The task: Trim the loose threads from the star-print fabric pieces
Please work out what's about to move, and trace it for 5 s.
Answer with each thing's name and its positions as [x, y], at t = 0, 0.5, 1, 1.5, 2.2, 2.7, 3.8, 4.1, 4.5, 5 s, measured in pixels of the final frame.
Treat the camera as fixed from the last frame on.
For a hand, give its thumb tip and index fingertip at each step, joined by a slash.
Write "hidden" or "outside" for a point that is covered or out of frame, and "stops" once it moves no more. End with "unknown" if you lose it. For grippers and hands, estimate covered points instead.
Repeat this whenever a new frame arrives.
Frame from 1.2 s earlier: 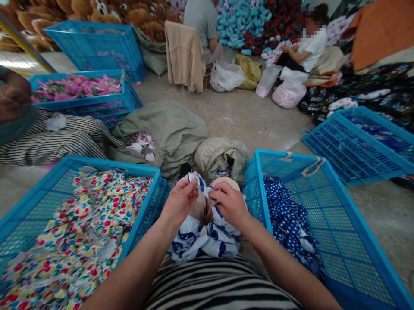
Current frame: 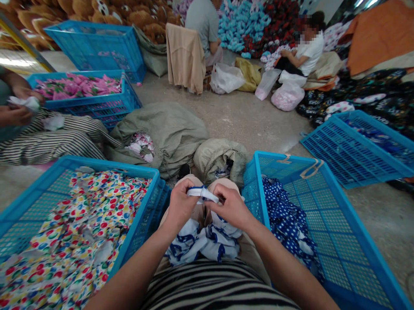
blue star-print fabric piece with white lining: [203, 194] [209, 186] [199, 186] [200, 191] hidden hidden hidden hidden hidden hidden
blue star-print fabric piece with white lining: hidden hidden hidden hidden [230, 220] [220, 218] [215, 205] [212, 209] [211, 202] [210, 202]
small dark thread snips: [221, 201] [226, 190] [229, 197] [223, 183] [232, 192] [239, 198] [230, 195] [236, 185] [233, 189] [229, 194]
left hand: [200, 192]/[194, 196] [203, 191]/[196, 197] [185, 196]/[187, 203] [189, 184]/[184, 186] [222, 221]/[226, 215] [222, 204]/[221, 205] [220, 199]/[219, 193] [217, 196]/[215, 200] [212, 195]/[213, 197] [214, 198]/[214, 199]
right hand: [208, 199]/[218, 201] [218, 190]/[226, 195] [214, 199]/[215, 188] [208, 185]/[216, 188] [280, 206]/[290, 203] [227, 197]/[230, 204] [214, 195]/[215, 195] [225, 183]/[226, 190] [228, 192]/[218, 197] [222, 193]/[222, 203]

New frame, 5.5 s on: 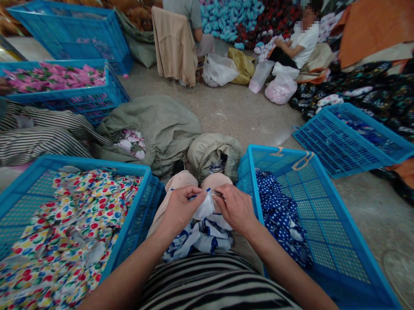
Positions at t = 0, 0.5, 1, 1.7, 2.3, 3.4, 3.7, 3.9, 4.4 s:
blue star-print fabric piece with white lining: [205, 205] [208, 204] [204, 199] [202, 189] [202, 190] [203, 195] [204, 190] [206, 196] [204, 192]
small dark thread snips: [218, 195] [226, 182] [231, 200] hidden hidden hidden [221, 184] stops
left hand: [209, 192]/[208, 197] [213, 192]/[210, 190] [206, 185]/[203, 185] [201, 200]/[205, 207] [200, 201]/[205, 209] [202, 192]/[197, 172] [199, 195]/[201, 181] [208, 199]/[206, 194] [208, 196]/[205, 194]
right hand: [214, 196]/[215, 194] [217, 184]/[213, 179] [217, 201]/[216, 202] [230, 194]/[226, 193] [223, 192]/[222, 195] [206, 185]/[207, 191] [207, 194]/[212, 190] [206, 192]/[214, 191] [209, 188]/[215, 187]

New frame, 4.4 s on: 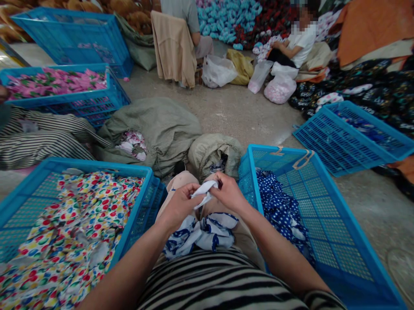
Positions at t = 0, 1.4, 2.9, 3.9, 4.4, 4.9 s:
blue star-print fabric piece with white lining: [204, 192] [191, 198] hidden hidden hidden hidden
small dark thread snips: [219, 183] hidden [214, 186] [213, 186] [204, 186] [199, 187]
left hand: [209, 196]/[206, 193] [185, 194]/[184, 206] [184, 186]/[179, 190] [192, 190]/[189, 188] [190, 188]/[190, 190] [191, 188]/[191, 191]
right hand: [209, 188]/[215, 186] [193, 185]/[200, 192] [200, 192]/[199, 184] [203, 185]/[201, 182] [201, 189]/[205, 183] [199, 191]/[202, 186]

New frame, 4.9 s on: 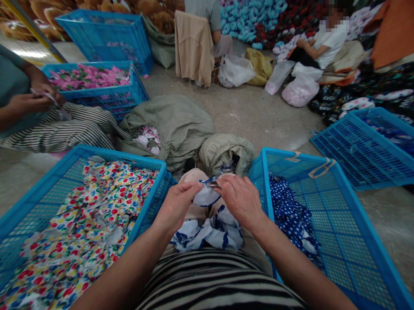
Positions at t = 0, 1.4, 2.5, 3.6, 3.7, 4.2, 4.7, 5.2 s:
small dark thread snips: [215, 185] hidden [230, 182] hidden hidden hidden [226, 183] [228, 197]
left hand: [209, 185]/[207, 188] [206, 189]/[211, 186] [209, 188]/[203, 181] [205, 195]/[212, 194] [206, 195]/[212, 194] [206, 184]/[205, 188] [211, 191]/[204, 179] [213, 185]/[215, 187]
right hand: [215, 189]/[218, 184] [218, 187]/[215, 189] [216, 184]/[218, 189] [226, 188]/[224, 193] [226, 189]/[224, 194] [227, 187]/[224, 185] [212, 182]/[217, 188] [222, 180]/[224, 184]

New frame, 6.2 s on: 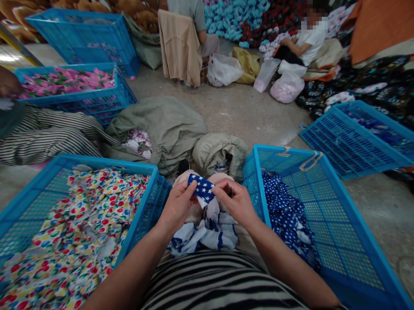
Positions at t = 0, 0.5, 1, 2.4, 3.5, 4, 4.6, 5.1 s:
blue star-print fabric piece with white lining: hidden hidden [214, 206] [206, 191] [202, 188] [203, 191] stops
small dark thread snips: [228, 190] [227, 199] hidden [234, 186] [231, 180] [227, 189] [231, 185] [225, 186]
left hand: [199, 180]/[200, 182] [200, 197]/[208, 174] [212, 195]/[211, 198] [212, 182]/[209, 183] [204, 177]/[205, 177] [198, 180]/[204, 176] [200, 182]/[206, 176] [201, 182]/[205, 174]
right hand: [212, 188]/[214, 194] [209, 194]/[209, 199] [299, 186]/[313, 186] [219, 181]/[220, 186] [226, 182]/[224, 179] [221, 192]/[221, 186] [226, 187]/[224, 185] [221, 188]/[219, 186]

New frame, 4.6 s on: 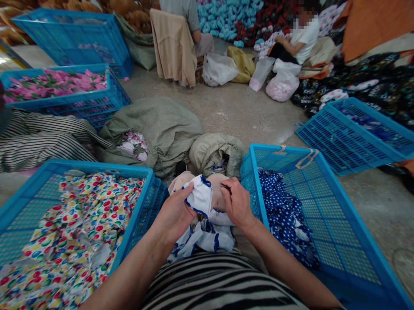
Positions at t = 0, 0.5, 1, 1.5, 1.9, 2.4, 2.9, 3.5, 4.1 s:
blue star-print fabric piece with white lining: [199, 195] [199, 195] [199, 196] [199, 195] [199, 193] [194, 187] [194, 187] [195, 188] [200, 194]
small dark thread snips: [226, 187] [220, 188] [217, 189] [218, 192] [216, 191] [220, 208] [217, 209] [239, 185] [216, 183]
left hand: [195, 184]/[200, 179] [195, 185]/[200, 177] [195, 185]/[200, 179] [194, 185]/[198, 177] [193, 185]/[199, 177] [187, 180]/[193, 171] [188, 180]/[194, 174] [192, 180]/[194, 175] [195, 186]/[199, 179]
right hand: [221, 190]/[219, 187] [216, 191]/[214, 188] [214, 192]/[211, 189] [215, 196]/[213, 191] [216, 191]/[214, 189] [216, 212]/[216, 205] [215, 211]/[214, 207] [230, 180]/[228, 188] [202, 188]/[208, 192]

